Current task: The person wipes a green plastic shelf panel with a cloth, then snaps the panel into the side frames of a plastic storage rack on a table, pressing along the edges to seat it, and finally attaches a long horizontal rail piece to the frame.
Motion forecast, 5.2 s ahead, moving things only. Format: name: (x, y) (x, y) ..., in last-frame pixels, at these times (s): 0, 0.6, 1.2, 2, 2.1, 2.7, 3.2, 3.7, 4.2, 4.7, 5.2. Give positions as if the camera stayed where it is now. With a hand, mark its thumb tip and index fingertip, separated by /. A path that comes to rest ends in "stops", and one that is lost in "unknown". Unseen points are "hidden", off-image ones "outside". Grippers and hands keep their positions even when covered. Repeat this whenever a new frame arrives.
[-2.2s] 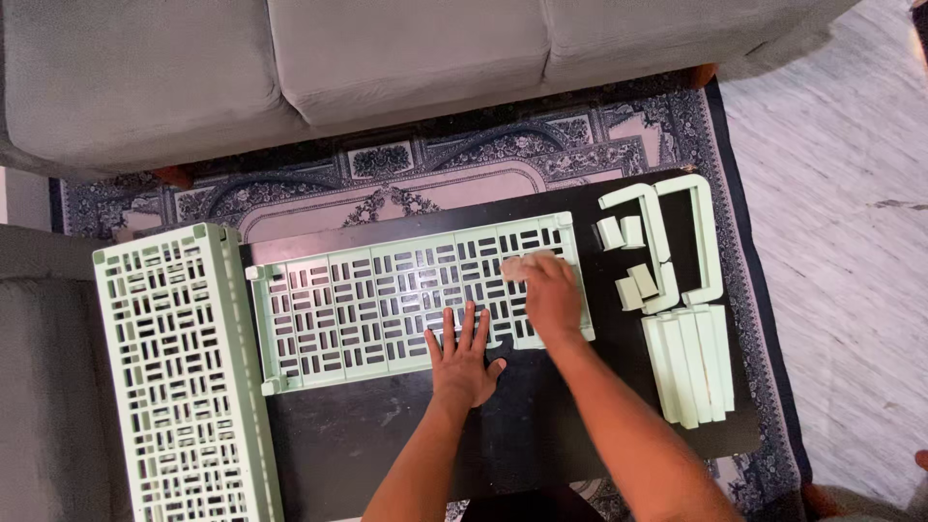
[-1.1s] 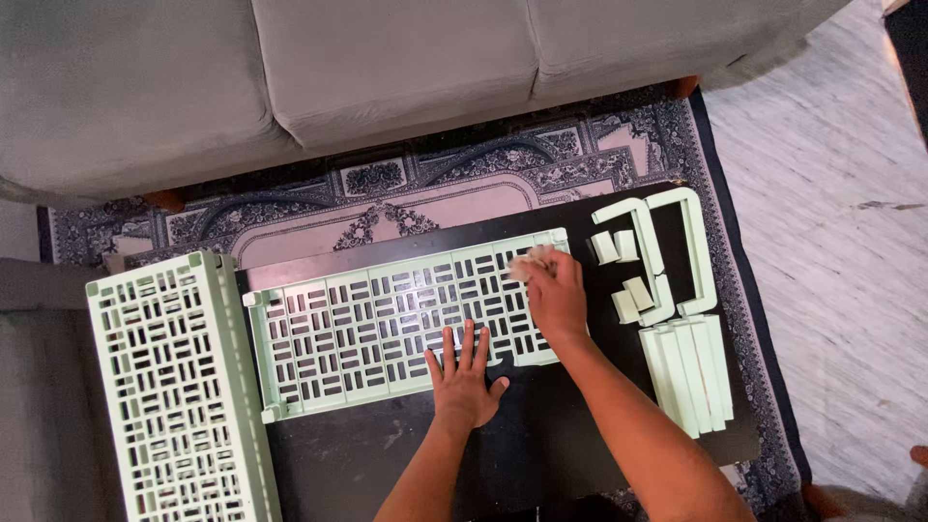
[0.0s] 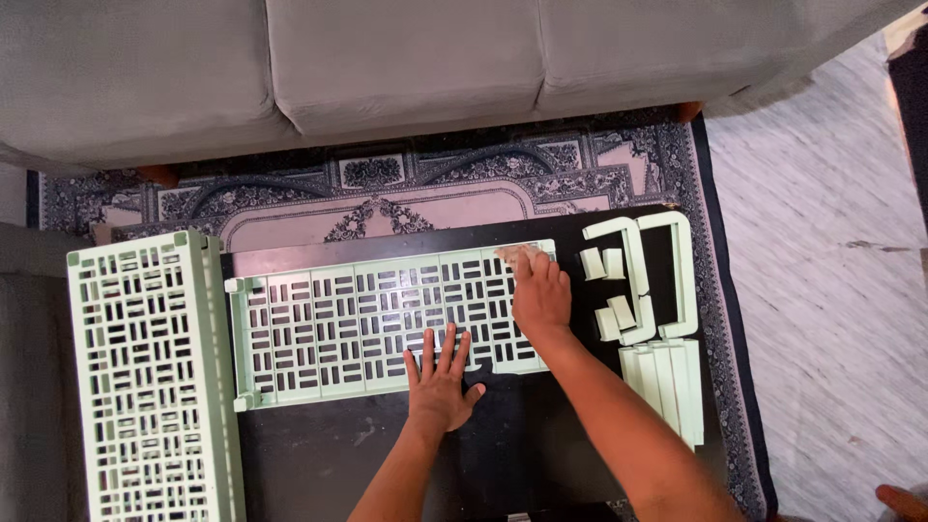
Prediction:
small beige cloth: (516, 257) (523, 270) (525, 277) (527, 283) (530, 280) (539, 292) (522, 299) (512, 315) (536, 317) (550, 336) (521, 354)
right hand: (525, 283)/(525, 253) (529, 296)/(531, 268) (528, 299)/(529, 282) (539, 301)/(530, 286) (544, 304)/(533, 286) (553, 318)/(543, 299) (526, 325)/(524, 306) (520, 338)/(507, 323) (533, 350)/(526, 335) (565, 355)/(558, 345) (531, 368)/(516, 359)

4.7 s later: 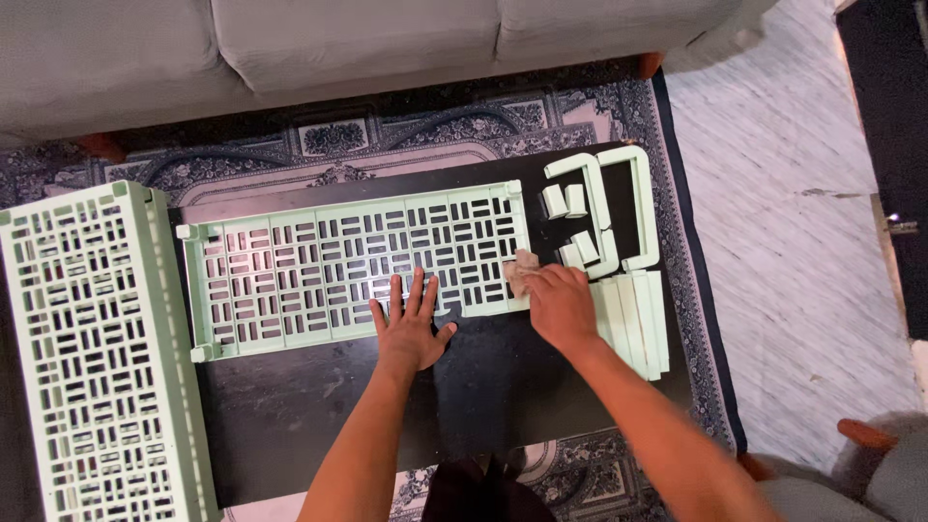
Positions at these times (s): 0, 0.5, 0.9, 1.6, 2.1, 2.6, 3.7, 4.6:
green slotted plastic shelf panel: (361, 271) (361, 271) (361, 271) (358, 275) (385, 290) (382, 279) (388, 262) (354, 263)
small beige cloth: (521, 273) (493, 292) (494, 296) (518, 311) (578, 271) (352, 297) (150, 326) (98, 319)
left hand: (455, 325)/(432, 278) (452, 323)/(432, 277) (451, 325)/(431, 278) (334, 355)/(333, 342) (339, 335)/(336, 314) (340, 307)/(337, 280) (225, 320)/(217, 305) (186, 315)/(177, 284)
right hand: (537, 291)/(529, 281) (503, 305)/(489, 298) (497, 296)/(491, 292) (544, 326)/(531, 297) (594, 283)/(586, 253) (384, 303)/(354, 271) (180, 331)/(153, 299) (116, 328)/(75, 300)

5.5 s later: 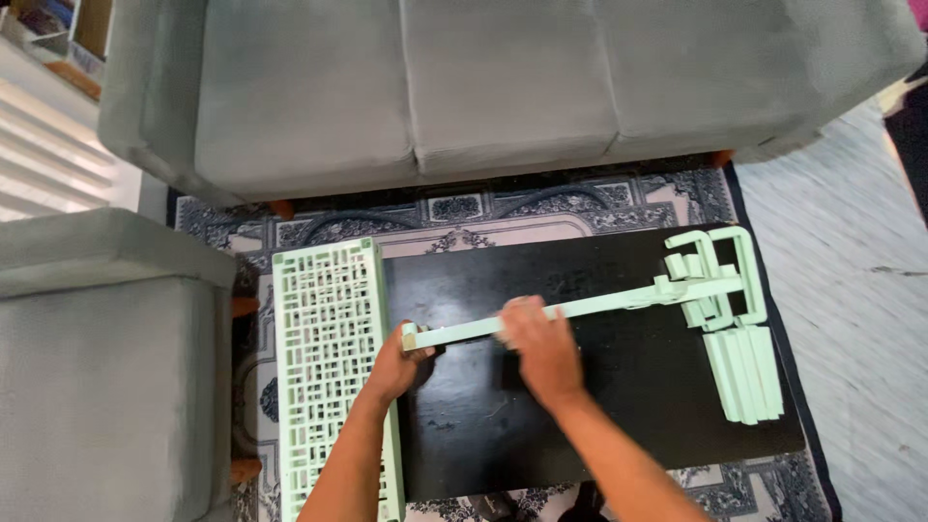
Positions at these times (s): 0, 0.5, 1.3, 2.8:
small beige cloth: (515, 319) (564, 288) (604, 296) (591, 301)
left hand: (433, 350)/(423, 341) (437, 331)/(424, 323) (438, 326)/(421, 336) (436, 327)/(418, 338)
right hand: (525, 340)/(506, 312) (547, 324)/(546, 294) (606, 315)/(593, 288) (598, 322)/(589, 292)

